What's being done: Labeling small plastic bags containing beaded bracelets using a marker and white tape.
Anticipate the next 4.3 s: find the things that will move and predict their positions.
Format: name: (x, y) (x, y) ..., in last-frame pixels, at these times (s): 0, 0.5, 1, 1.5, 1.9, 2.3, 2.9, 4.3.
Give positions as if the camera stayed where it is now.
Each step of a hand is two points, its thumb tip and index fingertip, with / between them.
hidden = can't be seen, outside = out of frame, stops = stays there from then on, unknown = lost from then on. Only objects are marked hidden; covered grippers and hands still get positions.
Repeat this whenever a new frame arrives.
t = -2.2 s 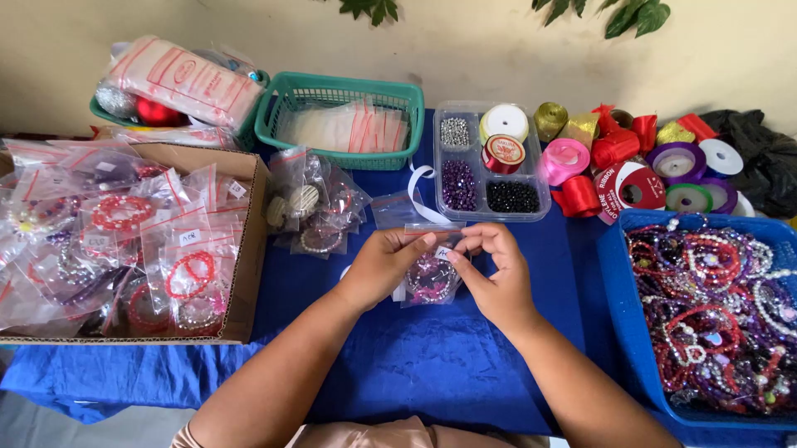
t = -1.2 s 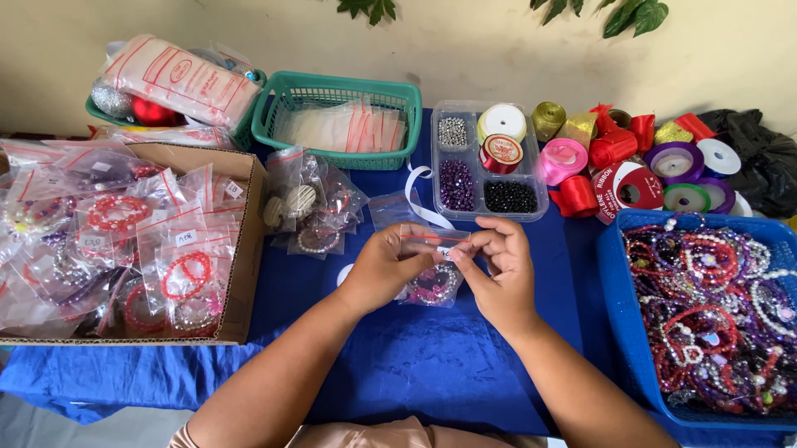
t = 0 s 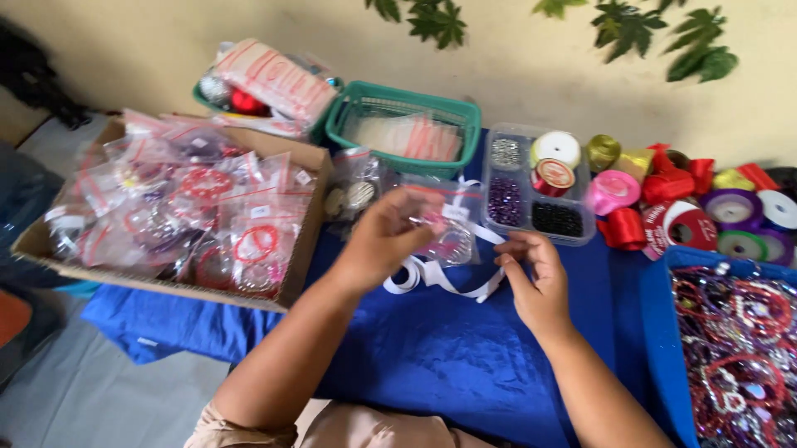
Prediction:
small plastic bag with pink bead bracelet: (433, 221) (240, 227) (247, 244) stops
black marker with white cap: hidden (493, 287) (493, 287) (493, 287) (501, 272) (554, 266) (516, 282) (555, 281)
roll of white label tape: (402, 275) (402, 275) (402, 275) (402, 275) (452, 275) (459, 270) (475, 274) (471, 268)
left hand: (437, 230)/(439, 204) (240, 227)/(228, 203) (345, 222)/(336, 189) (465, 276)/(463, 245) (451, 302)/(460, 275) (458, 282)/(454, 273) (470, 283)/(472, 271) (453, 279)/(465, 270)
right hand: (504, 258)/(510, 235) (500, 258)/(505, 241) (507, 256)/(507, 246) (529, 272)/(516, 256) (522, 269)/(517, 259) (535, 253)/(548, 244) (490, 275)/(503, 257) (526, 254)/(526, 241)

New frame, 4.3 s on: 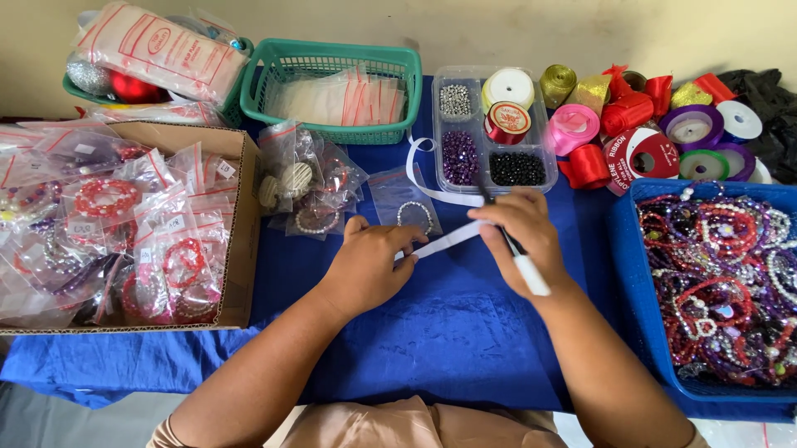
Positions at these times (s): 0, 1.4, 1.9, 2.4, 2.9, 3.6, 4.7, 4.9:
small plastic bag with white pearl bracelet: (406, 205) (406, 205) (406, 205) (406, 205) (406, 205) (406, 205) (415, 223) (414, 221)
black marker with white cap: (514, 245) (497, 237) (511, 241) (489, 258) (485, 266) (480, 277) stops
roll of white label tape: (423, 250) (420, 259) (419, 257) (419, 248) (420, 247) (407, 248) (366, 270) (366, 270)
left hand: (410, 262)/(420, 250) (406, 268)/(417, 259) (406, 268)/(418, 255) (403, 260)/(415, 248) (409, 258)/(423, 244) (415, 261)/(424, 237) (408, 216)/(391, 194) (401, 208)/(393, 190)
right hand: (479, 225)/(476, 211) (453, 243)/(456, 243) (460, 238)/(463, 235) (512, 232)/(500, 227) (429, 258)/(443, 240) (459, 239)/(479, 244) (468, 239)/(474, 231) (470, 236)/(475, 231)

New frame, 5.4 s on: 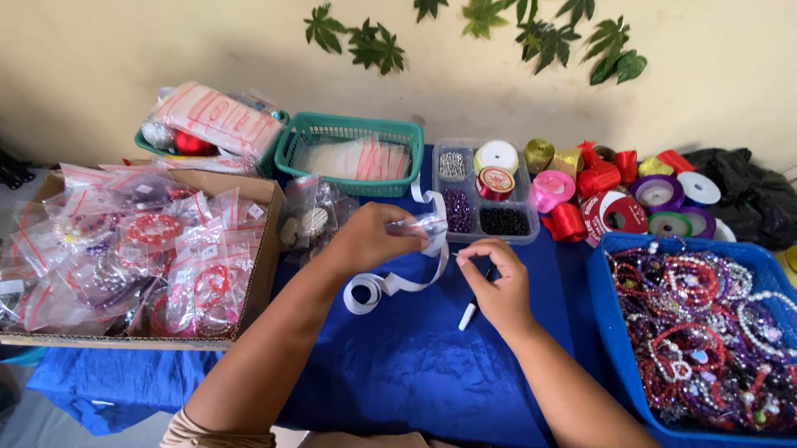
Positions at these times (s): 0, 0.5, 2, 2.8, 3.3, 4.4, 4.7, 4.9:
small plastic bag with white pearl bracelet: (420, 228) (426, 268) (427, 266) (392, 236) (190, 253) (206, 262) stops
roll of white label tape: (362, 294) (362, 294) (362, 294) (362, 294) (362, 294) (362, 294) (389, 277) (391, 273)
left hand: (421, 246)/(418, 236) (414, 250)/(421, 252) (424, 263)/(427, 261) (389, 260)/(389, 249) (180, 260)/(167, 242) (409, 303)/(408, 251) (402, 311)/(396, 256) (401, 293)/(397, 255)
right hand: (460, 259)/(466, 255) (466, 258)/(463, 253) (445, 268)/(461, 238) (456, 269)/(468, 254) (453, 268)/(464, 253) (457, 272)/(439, 252) (451, 284)/(451, 272) (464, 274)/(468, 269)

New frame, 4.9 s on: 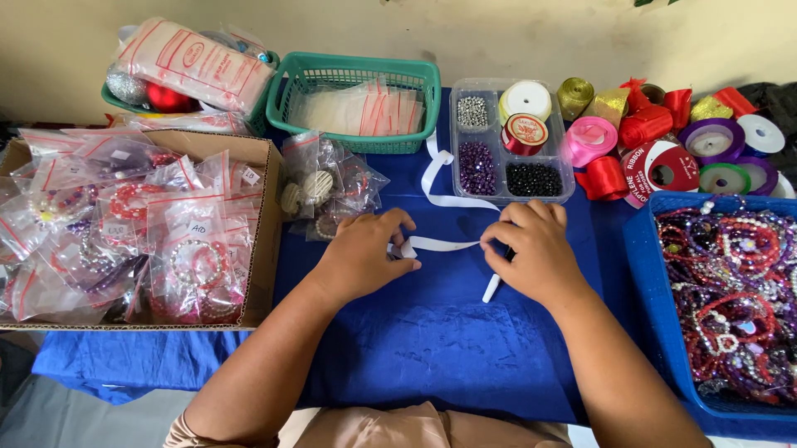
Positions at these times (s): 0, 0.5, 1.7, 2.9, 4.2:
black marker with white cap: (497, 279) (497, 279) (497, 279) (494, 270) (506, 229)
roll of white label tape: (403, 249) (430, 250) (436, 254) stops
left hand: (415, 272)/(409, 229) (425, 260)/(445, 220) (433, 271)/(441, 259) (424, 266)/(441, 255) (424, 265)/(444, 255)
right hand: (485, 249)/(489, 244) (459, 262)/(462, 230) (479, 254)/(483, 245) (522, 252)/(511, 243) (465, 243)/(470, 238)

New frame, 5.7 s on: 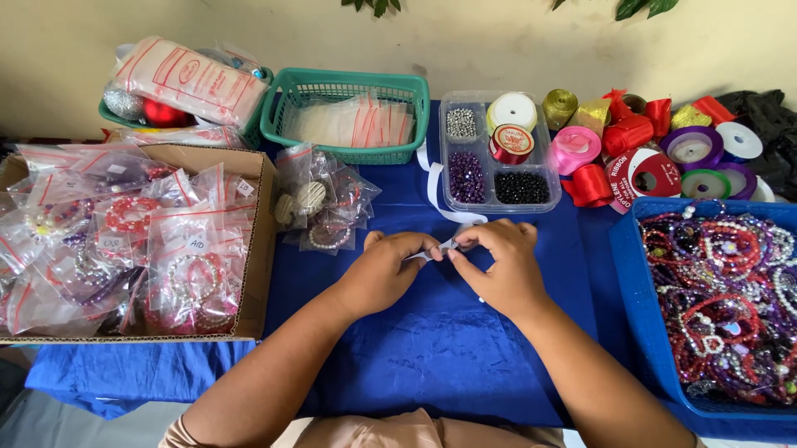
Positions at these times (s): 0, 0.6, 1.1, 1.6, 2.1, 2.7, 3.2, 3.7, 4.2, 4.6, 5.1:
small plastic bag with round medallion bracelet: hidden hidden (306, 202) (313, 190) (315, 188) (316, 188) (374, 188) (470, 243) (454, 263) (448, 250) (444, 243)
roll of white label tape: (426, 254) (421, 250) (404, 257) (358, 278) stops
left hand: (422, 266)/(437, 259) (406, 262)/(435, 252) (412, 268)/(430, 253) (339, 209)/(307, 164) (322, 211)/(300, 180) (314, 217)/(298, 181) (359, 228)/(360, 180) (462, 288)/(465, 245) (448, 261)/(443, 227) (437, 250)/(434, 238) (434, 245)/(441, 243)
right hand: (451, 254)/(459, 246) (470, 245)/(474, 243) (469, 251)/(481, 243) (467, 248)/(477, 246) (471, 241)/(481, 242) (466, 246)/(477, 248) (464, 251)/(464, 237) (480, 233)/(472, 218) (482, 241)/(462, 229) (508, 223)/(508, 204) (463, 246)/(471, 229)

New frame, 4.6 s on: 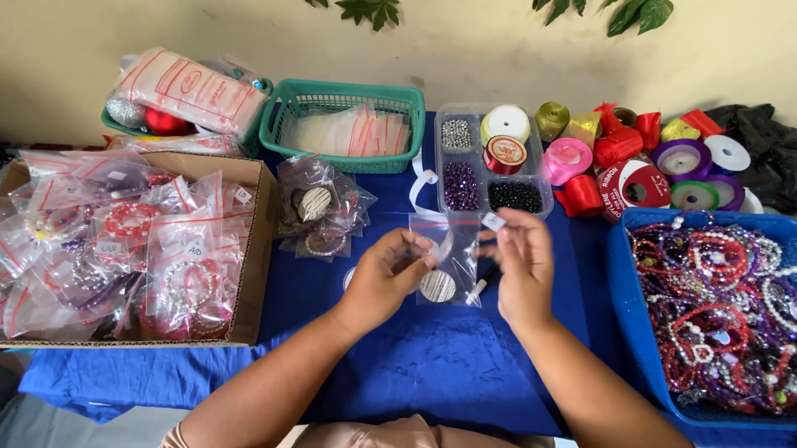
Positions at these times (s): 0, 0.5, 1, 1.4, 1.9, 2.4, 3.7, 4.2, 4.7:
small plastic bag with round medallion bracelet: (443, 261) (439, 254) (439, 258) (443, 266) (446, 267) (406, 224) (217, 242) stops
black marker with white cap: (481, 286) (481, 286) (481, 286) (481, 286) (481, 286) (481, 286) (481, 286) (484, 276) (543, 292)
roll of white label tape: (351, 279) (351, 279) (351, 279) (351, 279) (351, 279) (351, 279) (351, 279) (400, 268) (401, 265)
left hand: (432, 262)/(430, 249) (430, 257)/(436, 254) (433, 267)/(437, 263) (433, 268)/(440, 253) (435, 269)/(434, 246) (386, 248)/(382, 216) (397, 257)/(371, 262) (413, 266)/(410, 247) (414, 268)/(417, 246)
right hand: (503, 235)/(503, 216) (458, 258)/(466, 241) (454, 257)/(478, 229) (449, 270)/(474, 217) (460, 260)/(478, 224) (472, 252)/(477, 228) (504, 272)/(485, 258) (498, 265)/(499, 253) (511, 263)/(484, 252)

